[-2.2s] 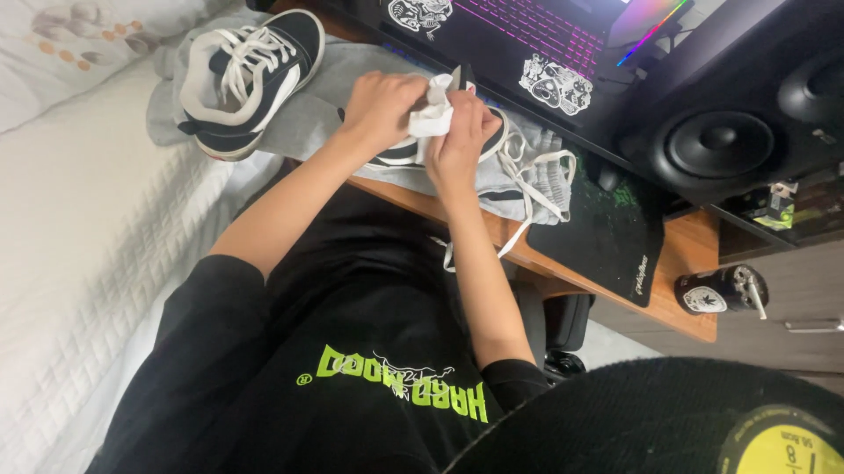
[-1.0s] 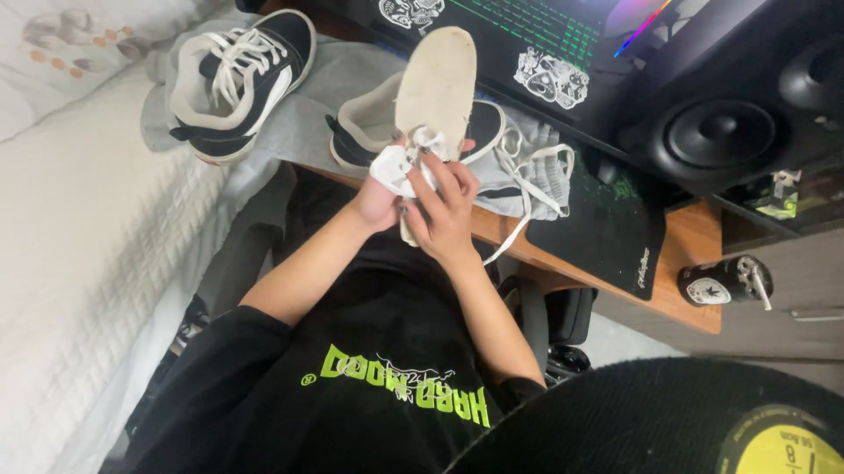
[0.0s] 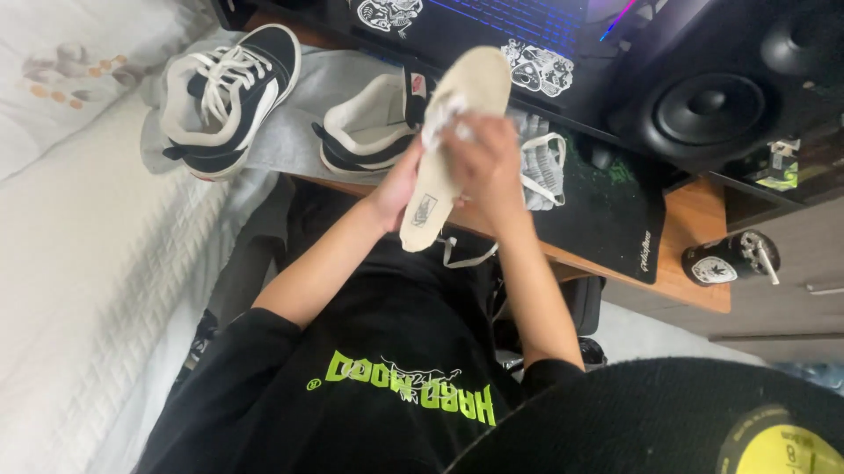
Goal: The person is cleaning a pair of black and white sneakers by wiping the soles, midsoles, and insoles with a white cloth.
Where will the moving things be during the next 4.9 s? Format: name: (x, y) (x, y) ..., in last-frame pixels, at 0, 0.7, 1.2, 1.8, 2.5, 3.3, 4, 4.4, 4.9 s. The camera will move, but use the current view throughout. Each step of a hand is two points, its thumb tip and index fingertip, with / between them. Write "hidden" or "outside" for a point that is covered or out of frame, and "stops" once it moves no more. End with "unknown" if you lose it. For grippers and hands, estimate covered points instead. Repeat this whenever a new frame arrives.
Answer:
beige and white insole: (454, 147) (450, 113) (454, 89) (466, 100) (446, 158) (441, 163) (453, 135) (450, 131) (445, 119)
white cleaning cloth: (446, 121) (427, 167) (425, 88) (476, 157) (417, 139) (449, 154) (476, 205) (451, 131) (450, 123)
left hand: (432, 119)/(471, 146) (423, 96)/(472, 105) (430, 79)/(482, 93) (466, 131)/(449, 84) (431, 156)/(446, 157) (417, 141)/(462, 157) (420, 124)/(464, 135) (435, 111)/(463, 121) (434, 107)/(464, 117)
right hand: (457, 143)/(445, 136) (436, 190)/(421, 184) (438, 132)/(426, 117) (493, 182)/(484, 177) (435, 182)/(421, 162) (460, 170)/(450, 160) (501, 225)/(501, 214) (465, 146)/(467, 136) (456, 136)/(458, 127)

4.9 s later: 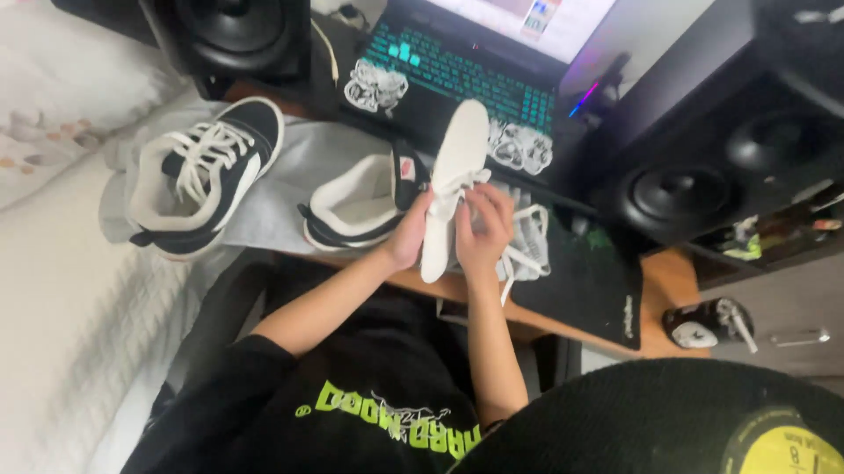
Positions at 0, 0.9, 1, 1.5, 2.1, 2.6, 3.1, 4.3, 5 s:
beige and white insole: (454, 184) (446, 196) (449, 199) (448, 189) (454, 163) (454, 183) (455, 184) (461, 239) (426, 182)
white cleaning cloth: (459, 188) (440, 205) (440, 196) (443, 188) (440, 192) (457, 165) (459, 178) (486, 232) (415, 290)
left hand: (446, 175)/(470, 182) (424, 188)/(463, 193) (426, 188)/(459, 193) (421, 181)/(452, 190) (436, 157)/(472, 167) (438, 176)/(463, 185) (438, 181)/(466, 192) (474, 270)/(480, 227) (403, 161)/(450, 148)
right hand: (463, 200)/(467, 193) (449, 216)/(444, 213) (457, 207)/(453, 203) (456, 199)/(448, 191) (440, 210)/(435, 202) (473, 184)/(466, 171) (472, 199)/(465, 187) (512, 238)/(505, 236) (426, 291)/(426, 293)

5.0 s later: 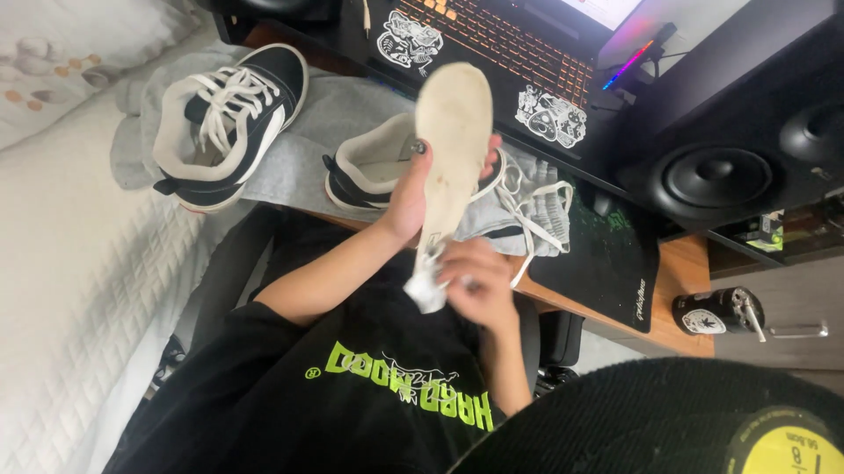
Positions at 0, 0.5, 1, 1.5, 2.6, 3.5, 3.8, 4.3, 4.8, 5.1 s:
beige and white insole: (448, 165) (492, 195) (565, 246) (574, 244) stops
white cleaning cloth: (427, 280) (498, 243) (574, 272) (594, 269) (440, 245) hidden hidden hidden hidden hidden
unlaced black and white sneaker: (406, 165) (406, 165) (406, 165) (406, 172) (446, 198) (441, 186) (440, 190) (428, 191) (441, 193) (436, 194)
left hand: (421, 138)/(474, 125) (487, 181)/(484, 144) (388, 154)/(388, 135) (367, 157)/(362, 139) (412, 214)/(428, 178) (458, 112)/(466, 97) (427, 195)/(423, 151) (441, 284)/(425, 219) (444, 279)/(421, 216) (444, 276)/(421, 217)
right hand: (439, 283)/(438, 284) (495, 238)/(500, 234) (576, 266)/(580, 275) (602, 256)/(613, 259) (448, 251)/(420, 216) (449, 187)/(445, 189) (435, 187)/(439, 176) (424, 218)/(430, 222) (441, 178)/(438, 177) (439, 188)/(436, 182)

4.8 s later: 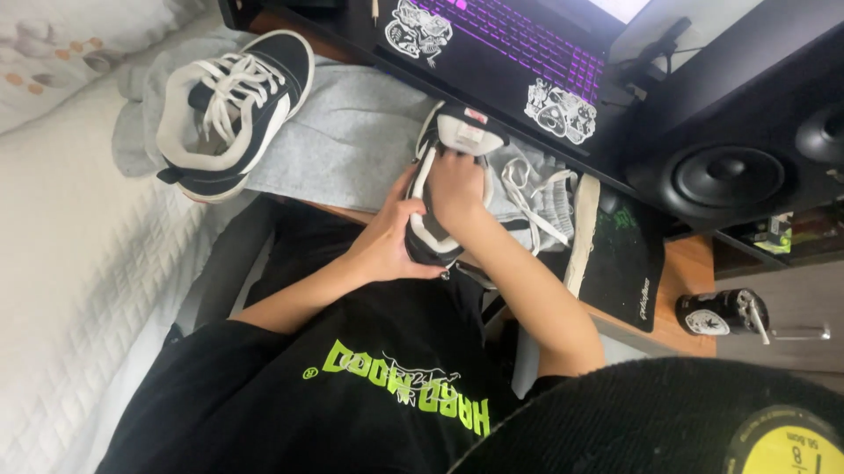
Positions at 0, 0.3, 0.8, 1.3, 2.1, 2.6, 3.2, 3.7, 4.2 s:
white cleaning cloth: hidden hidden (439, 212) (455, 142) (432, 208) hidden hidden hidden hidden
left hand: (446, 274)/(424, 209) (446, 270)/(424, 210) (450, 264)/(423, 197) (431, 145)/(425, 100) (423, 152)/(429, 119) (427, 169)/(431, 127) (429, 124)/(443, 119) (413, 127)/(427, 123) (426, 132)/(436, 118)
right hand: (446, 172)/(442, 171) (443, 181)/(440, 175) (450, 220)/(433, 216) (474, 170)/(455, 151) (431, 208)/(424, 192) (438, 180)/(433, 167) (439, 164)/(435, 154) (456, 188)/(455, 186) (458, 184)/(454, 179)

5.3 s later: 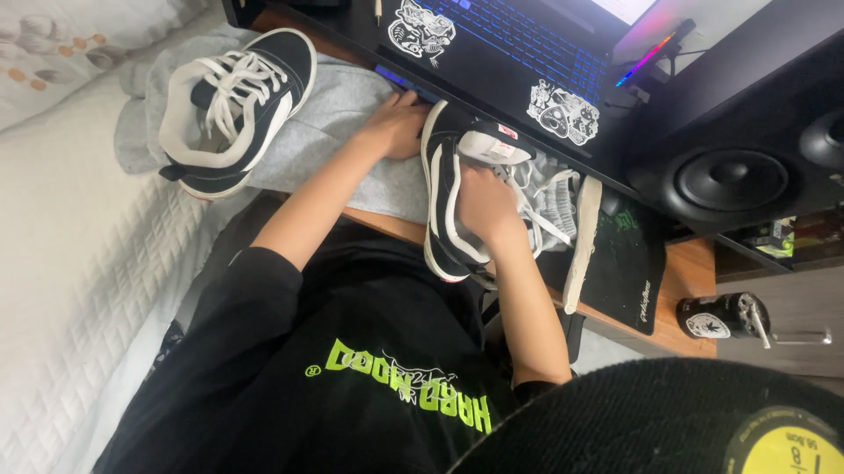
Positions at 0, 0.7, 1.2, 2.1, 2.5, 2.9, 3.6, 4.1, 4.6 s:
white cleaning cloth: hidden (469, 228) (536, 187) (533, 206) (459, 200) (470, 179) (481, 188) (479, 107) (528, 143)
unlaced black and white sneaker: (467, 191) (464, 194) (462, 199) (436, 176) (428, 169) (425, 167) (426, 163) (425, 165) (428, 170)
left hand: (437, 137)/(440, 121) (423, 193)/(447, 146) (434, 236)/(451, 197) (455, 207)/(429, 181) (438, 193)/(428, 129) (442, 190)/(420, 121) (436, 186)/(416, 114) (391, 149)/(373, 96) (385, 142)/(367, 97)
right hand: (467, 194)/(461, 190) (448, 209)/(448, 204) (556, 176)/(577, 160) (538, 214)/(540, 205) (457, 219)/(459, 209) (476, 188)/(492, 163) (471, 222)/(473, 192) (482, 130)/(497, 104) (535, 201)/(528, 158)

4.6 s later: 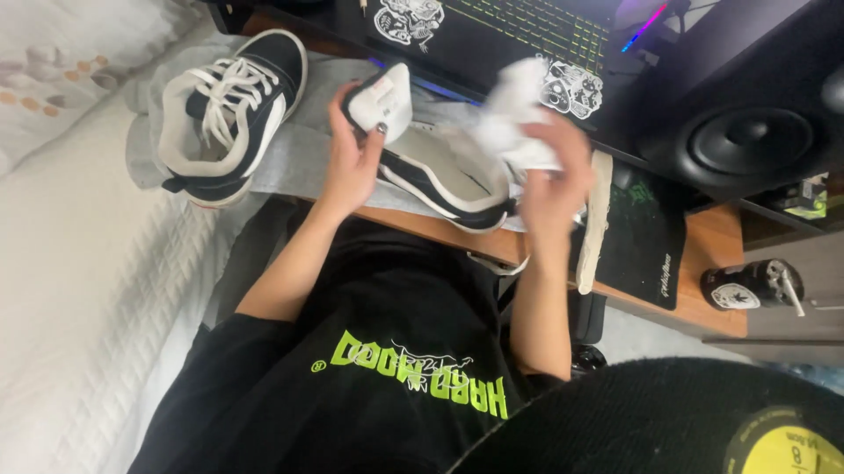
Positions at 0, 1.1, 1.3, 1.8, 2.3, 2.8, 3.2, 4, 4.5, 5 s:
beige and white insole: (596, 221) (596, 221) (596, 221) (596, 221) (596, 221) (605, 222) (502, 198) (446, 179) (436, 168) (436, 172)
white cleaning cloth: (514, 116) (547, 186) (535, 180) (618, 175) (651, 224) (639, 228) stops
right hand: (536, 177)/(523, 133) (559, 196)/(572, 183) (507, 213)/(539, 165) (646, 181)/(644, 173) (631, 227)/(648, 218) (617, 274)/(618, 239) (553, 270)/(557, 238) (478, 244)/(469, 198) (469, 187)/(475, 180) (493, 218)/(478, 204)

